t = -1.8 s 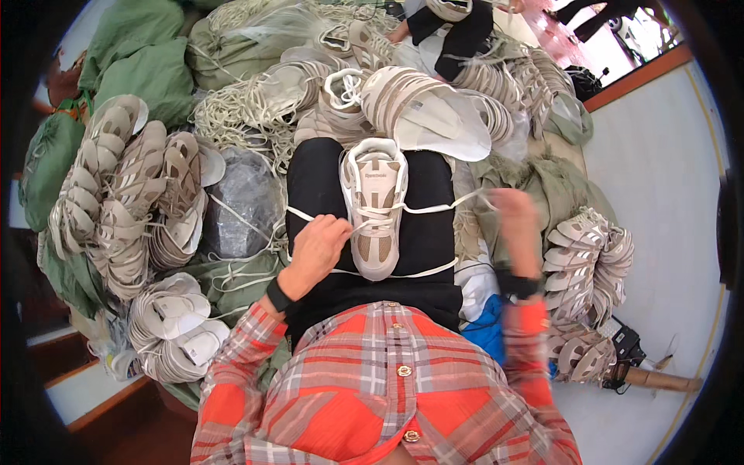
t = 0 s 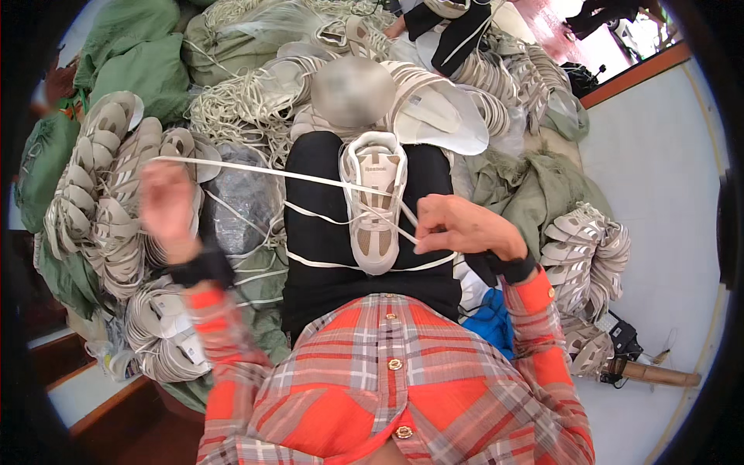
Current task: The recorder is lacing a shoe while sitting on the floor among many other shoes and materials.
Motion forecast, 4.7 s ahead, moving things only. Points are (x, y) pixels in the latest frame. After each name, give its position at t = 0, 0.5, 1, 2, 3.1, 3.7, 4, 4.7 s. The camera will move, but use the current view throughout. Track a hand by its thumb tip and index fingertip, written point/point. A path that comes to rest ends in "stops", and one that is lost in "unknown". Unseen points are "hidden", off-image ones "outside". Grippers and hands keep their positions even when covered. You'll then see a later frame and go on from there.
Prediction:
flat white shoelace: (296, 176) (184, 111) (529, 199) (384, 196) (353, 219) (363, 190) (350, 185) (293, 198)
left hand: (147, 180)/(146, 176) (68, 110)/(75, 81) (394, 161)/(381, 158) (380, 162)/(384, 168) (374, 203)/(359, 190) (367, 190)/(369, 185) (349, 187)/(362, 192) (213, 212)/(212, 211)
right hand: (421, 247)/(426, 237) (286, 131)/(283, 164) (717, 202)/(716, 184) (391, 198)/(387, 192) (277, 357)/(269, 347) (397, 189)/(389, 186) (378, 195)/(375, 190) (385, 175)/(394, 174)

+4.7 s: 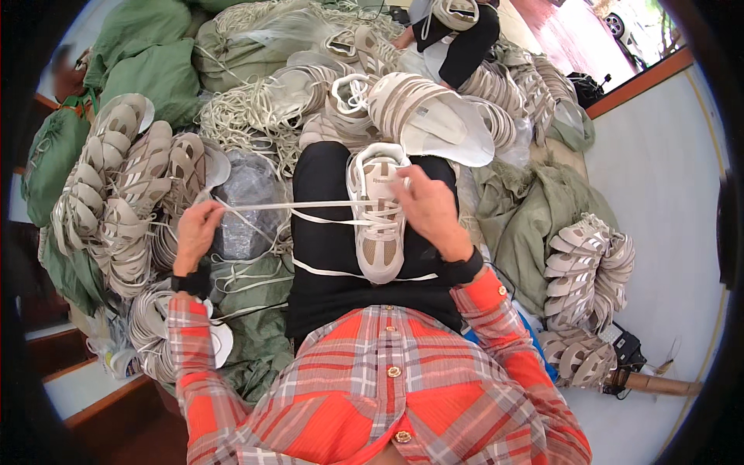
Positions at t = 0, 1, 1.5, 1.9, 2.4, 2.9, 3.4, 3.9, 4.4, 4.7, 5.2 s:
flat white shoelace: (302, 205) (342, 270) (348, 258) (349, 252) (347, 201) (467, 184) (388, 198) (482, 199) (487, 215) (413, 247) (401, 228)
left hand: (223, 214)/(222, 213) (340, 204)/(344, 199) (352, 204)/(348, 202) (350, 203)/(348, 206) (313, 221)/(321, 227) (338, 197)/(350, 177) (366, 188)/(363, 181) (367, 183)/(371, 177) (396, 213)/(402, 198) (416, 259)/(419, 251) (386, 197)/(389, 191)
right hand: (394, 185)/(403, 184) (363, 219)/(364, 218) (370, 203)/(366, 199) (370, 201)/(364, 202) (418, 161)/(422, 163) (567, 165)/(568, 163) (397, 186)/(409, 182) (606, 201)/(605, 189) (609, 228)/(606, 222) (458, 203)/(456, 196) (405, 201)/(404, 200)

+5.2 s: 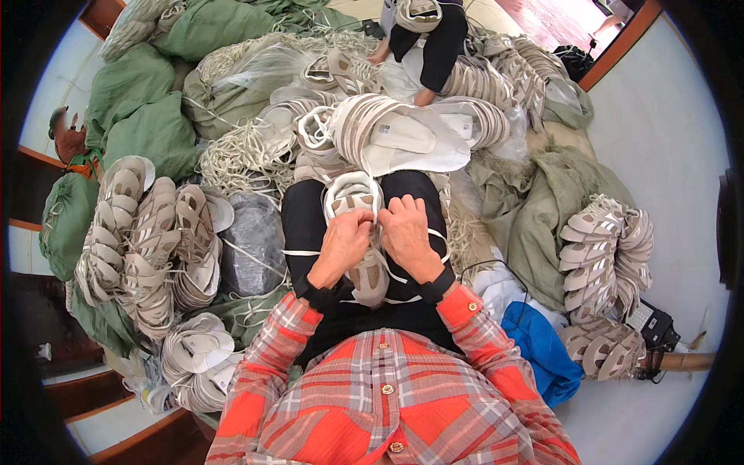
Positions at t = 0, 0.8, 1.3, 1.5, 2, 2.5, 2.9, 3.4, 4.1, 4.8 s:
flat white shoelace: (388, 250) (371, 225) (331, 215) (265, 216) (300, 281) (321, 267) (339, 234) (317, 218) (353, 227) (344, 212)
flat cream shoelace: (301, 252) (301, 252) (301, 252) (301, 252) (301, 252) (301, 252) (301, 252) (301, 252) (301, 252) (281, 280)
left hand: (367, 223)/(371, 216) (332, 227)/(328, 234) (243, 220)/(247, 224) (146, 231)/(148, 231) (274, 217)/(274, 207) (333, 222)/(331, 225) (345, 218)/(344, 223) (278, 228)/(287, 224) (322, 230)/(323, 232) (279, 284)/(276, 289)
right hand: (389, 223)/(387, 222) (400, 224)/(400, 221) (406, 262)/(414, 254) (380, 212)/(382, 211) (339, 274)/(340, 271) (356, 219)/(351, 213) (348, 216)/(349, 214) (382, 177)/(386, 176) (429, 155)/(424, 153) (319, 272)/(326, 275)

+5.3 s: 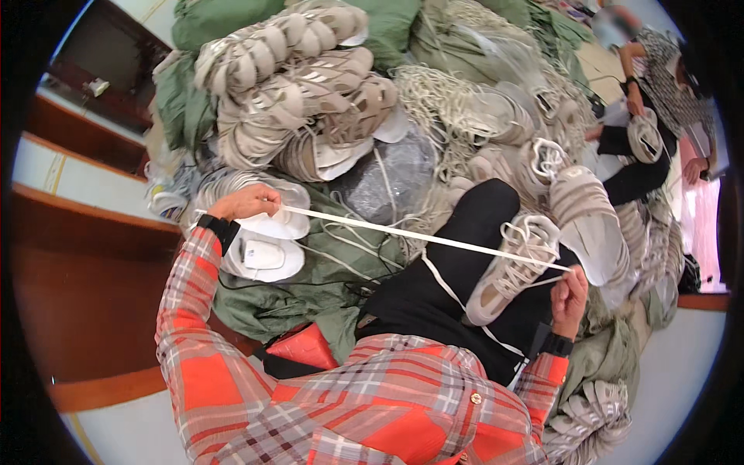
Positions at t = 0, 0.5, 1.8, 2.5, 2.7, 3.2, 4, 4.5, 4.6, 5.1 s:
flat cream shoelace: (424, 237) (375, 284) (485, 295) (579, 280) (583, 293) (557, 373) (553, 302) (551, 297) (550, 297) (553, 291)
left hand: (275, 211)/(271, 214) (229, 129)/(238, 128) (486, 266)/(480, 264) (501, 282)/(499, 276) (489, 273)/(478, 276) (493, 273)/(507, 260) (508, 282)/(517, 274) (518, 275)/(515, 278) (517, 276)/(515, 278) (502, 258)/(499, 259)
right hand: (573, 269)/(568, 278) (425, 343)/(436, 338) (502, 273)/(496, 265) (604, 279)/(602, 273) (611, 306)/(610, 299) unknown

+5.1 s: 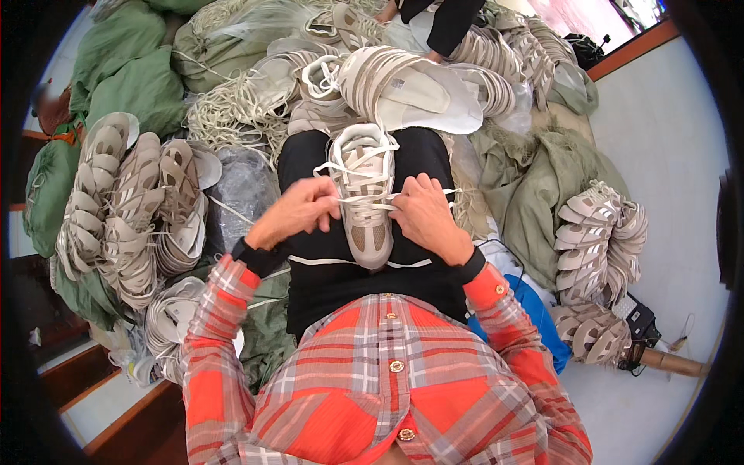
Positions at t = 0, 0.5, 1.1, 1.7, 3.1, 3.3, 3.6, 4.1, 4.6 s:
flat cream shoelace: (372, 200) (239, 226) (324, 256) (333, 257) (444, 172) (530, 193) (551, 203) (207, 228) (302, 218)
left hand: (337, 200)/(336, 203) (83, 273)/(81, 273) (318, 200)/(321, 195) (338, 198)/(333, 198) (326, 210)/(338, 205) (334, 207)/(338, 198) (424, 210)/(435, 208) (38, 277)/(35, 258) (353, 196)/(347, 196)
right hand: (396, 211)/(401, 209) (386, 222)/(387, 213) (359, 212)/(357, 204) (356, 216)/(349, 198) (626, 154)/(624, 150) (696, 219)/(693, 210) unknown

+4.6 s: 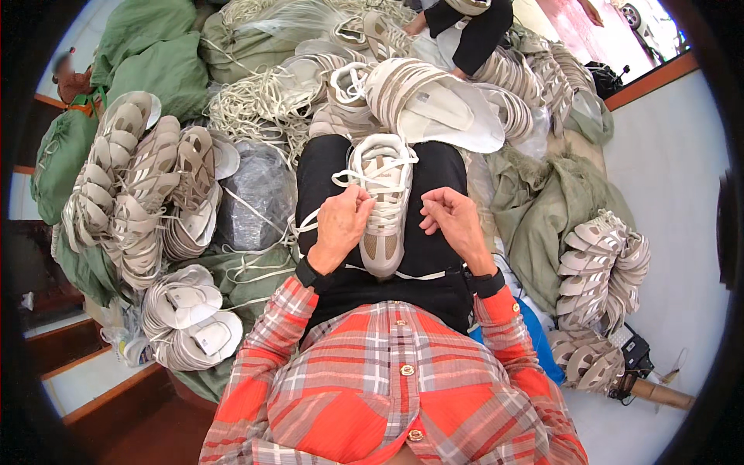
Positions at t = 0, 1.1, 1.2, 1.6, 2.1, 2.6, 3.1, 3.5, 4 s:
beige and white sneaker upper: (381, 205) (373, 205) (374, 205) (381, 198) (381, 198) (381, 198) (397, 202) stops
flat cream shoelace: (320, 217) (325, 211) (327, 212) (423, 200) (478, 194) (465, 268) (406, 239) (405, 240) (404, 233)
left hand: (372, 202)/(367, 202) (376, 199)/(373, 177) (377, 199)/(371, 179) (386, 272)/(386, 268) (346, 208)/(348, 185) (444, 275)/(446, 270) (387, 206)/(388, 190) (387, 205)/(387, 189) (384, 197)/(397, 193)
right hand: (427, 201)/(422, 199) (397, 199)/(389, 187) (402, 198)/(392, 186) (495, 209)/(495, 201) (555, 197)/(560, 199) (583, 209)/(588, 204) (416, 203)/(415, 198) stops

